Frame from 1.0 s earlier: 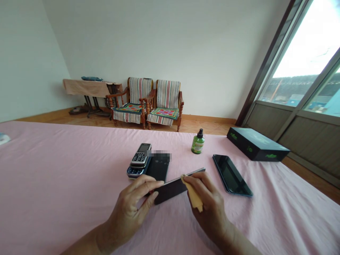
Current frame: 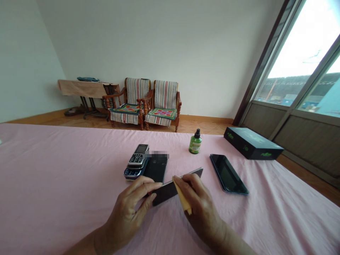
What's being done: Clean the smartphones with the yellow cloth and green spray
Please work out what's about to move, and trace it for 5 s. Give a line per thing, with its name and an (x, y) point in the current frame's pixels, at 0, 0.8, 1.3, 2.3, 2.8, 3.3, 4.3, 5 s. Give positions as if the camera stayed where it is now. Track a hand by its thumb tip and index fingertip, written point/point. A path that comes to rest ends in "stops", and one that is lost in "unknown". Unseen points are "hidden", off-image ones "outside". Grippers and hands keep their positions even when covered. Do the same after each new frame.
silver smartphone: (176, 187) (176, 186) (176, 185) (173, 186) (180, 186) (182, 196) (178, 188) (179, 189)
yellow cloth: (183, 198) (205, 177) (202, 181) (210, 185) (215, 180) (213, 184) (207, 177) (195, 192)
left hand: (153, 193)/(163, 185) (152, 191)/(162, 185) (152, 193)/(160, 184) (153, 186)/(153, 175) (152, 198)/(164, 194) unknown
right hand: (188, 192)/(173, 178) (200, 173)/(196, 180) (204, 184)/(200, 189) (199, 176)/(202, 181) (204, 171)/(208, 176) (200, 171)/(204, 180) (206, 176)/(198, 164) (195, 190)/(183, 174)

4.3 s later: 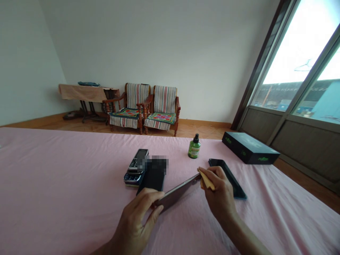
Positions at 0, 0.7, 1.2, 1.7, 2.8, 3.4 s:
silver smartphone: (178, 193) (178, 194) (177, 193) (180, 186) (183, 184) (180, 190)
yellow cloth: (206, 181) (195, 197) (199, 187) (176, 209) (177, 208) (197, 186)
left hand: (159, 204)/(166, 197) (158, 205)/(167, 201) (157, 204)/(167, 199) (157, 211)/(169, 200) (156, 208)/(168, 202) (157, 207)/(168, 202)
right hand: (205, 181)/(197, 169) (195, 195)/(183, 179) (201, 191)/(190, 175) (183, 205)/(167, 189) (185, 206)/(170, 188) (198, 187)/(188, 175)

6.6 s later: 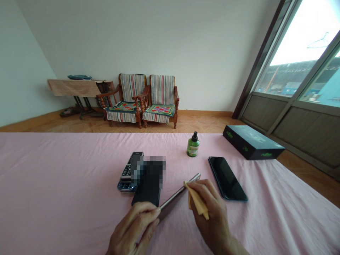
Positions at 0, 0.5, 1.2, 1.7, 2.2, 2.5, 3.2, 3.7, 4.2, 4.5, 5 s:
silver smartphone: (176, 198) (176, 198) (173, 198) (175, 197) (177, 197) (177, 199) (176, 198) (174, 204) (176, 215) (178, 212) (182, 207)
yellow cloth: (198, 202) (193, 202) (200, 201) (193, 204) (206, 187) (198, 196) (200, 194) (210, 195) (205, 215) (178, 225) (154, 234)
left hand: (150, 219)/(160, 215) (150, 219)/(160, 216) (150, 211)/(156, 206) (150, 215)/(158, 210) (150, 218)/(160, 215) (150, 220)/(160, 217) (151, 220)/(160, 216) (152, 210)/(156, 210) (152, 214)/(157, 206) (151, 216)/(151, 189) (154, 220)/(149, 185)
right hand: (195, 199)/(185, 188) (203, 203)/(183, 186) (197, 195)/(189, 188) (195, 196)/(185, 190) (204, 186)/(197, 174) (197, 192)/(188, 180) (197, 189)/(190, 181) (206, 189)/(202, 182) (205, 211)/(196, 195) (185, 226)/(168, 203) (161, 232)/(141, 225)

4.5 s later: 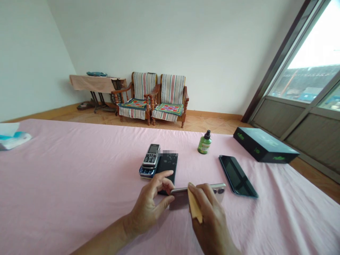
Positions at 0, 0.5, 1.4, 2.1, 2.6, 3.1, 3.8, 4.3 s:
silver smartphone: (195, 194) (198, 191) (187, 184) (203, 179) (209, 188) (207, 186) stops
yellow cloth: (194, 205) (174, 210) (209, 198) (242, 190) (225, 214) hidden hidden (229, 214)
left hand: (171, 196)/(172, 174) (174, 199)/(170, 170) (173, 194)/(175, 193) (192, 187)/(197, 183) (200, 195)/(208, 192) (198, 194)/(204, 191) (200, 196)/(208, 194) (198, 193)/(205, 190)
right hand: (200, 208)/(186, 187) (179, 209)/(163, 202) (200, 188)/(196, 192) (230, 182)/(226, 173) (226, 208)/(218, 186) unknown

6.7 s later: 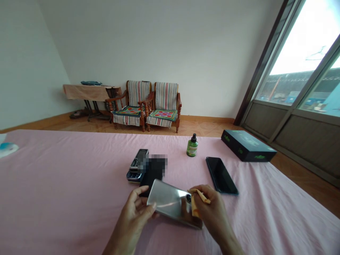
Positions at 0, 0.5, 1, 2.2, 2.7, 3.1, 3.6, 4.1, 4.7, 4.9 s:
silver smartphone: (174, 203) (180, 224) (178, 198) (183, 191) stops
yellow cloth: (199, 200) (202, 199) (209, 192) (185, 171) (187, 186) (193, 174) (184, 170) (183, 168) (180, 173) (181, 175)
left hand: (156, 199)/(152, 189) (157, 254)/(168, 211) (174, 229)/(166, 203) (182, 221)/(184, 222) (184, 221)/(186, 223) (183, 219)/(186, 219) stops
right hand: (195, 192)/(190, 193) (198, 189)/(194, 188) (205, 184)/(200, 182) (185, 169)/(182, 173) (190, 185)/(182, 188) (190, 175)/(186, 177) (183, 170)/(179, 173) (183, 170)/(176, 171) (185, 175)/(174, 178) (184, 176)/(175, 181)

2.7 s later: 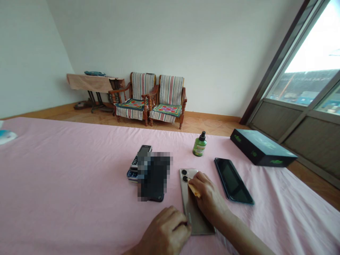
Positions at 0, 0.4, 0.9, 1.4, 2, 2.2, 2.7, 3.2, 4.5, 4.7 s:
yellow cloth: (194, 189) (201, 176) (191, 170) (189, 168) (187, 174) (187, 177) (192, 199) (206, 244) (208, 225) (212, 246)
left hand: (193, 234)/(194, 235) (191, 231)/(194, 231) (190, 229)/(192, 231) (190, 229)/(192, 231) (190, 228)/(192, 231) (190, 229)/(192, 231) (172, 231)/(188, 229) (169, 227)/(184, 221) (186, 233)/(198, 224) (186, 234)/(199, 224)
right hand: (198, 189)/(188, 192) (198, 177)/(194, 179) (189, 171)/(185, 174) (189, 170)/(182, 172) (192, 177)/(180, 179) (190, 177)/(181, 182) (193, 200)/(182, 205) (198, 244)/(192, 254) (207, 222)/(194, 216) (203, 244)/(193, 238)

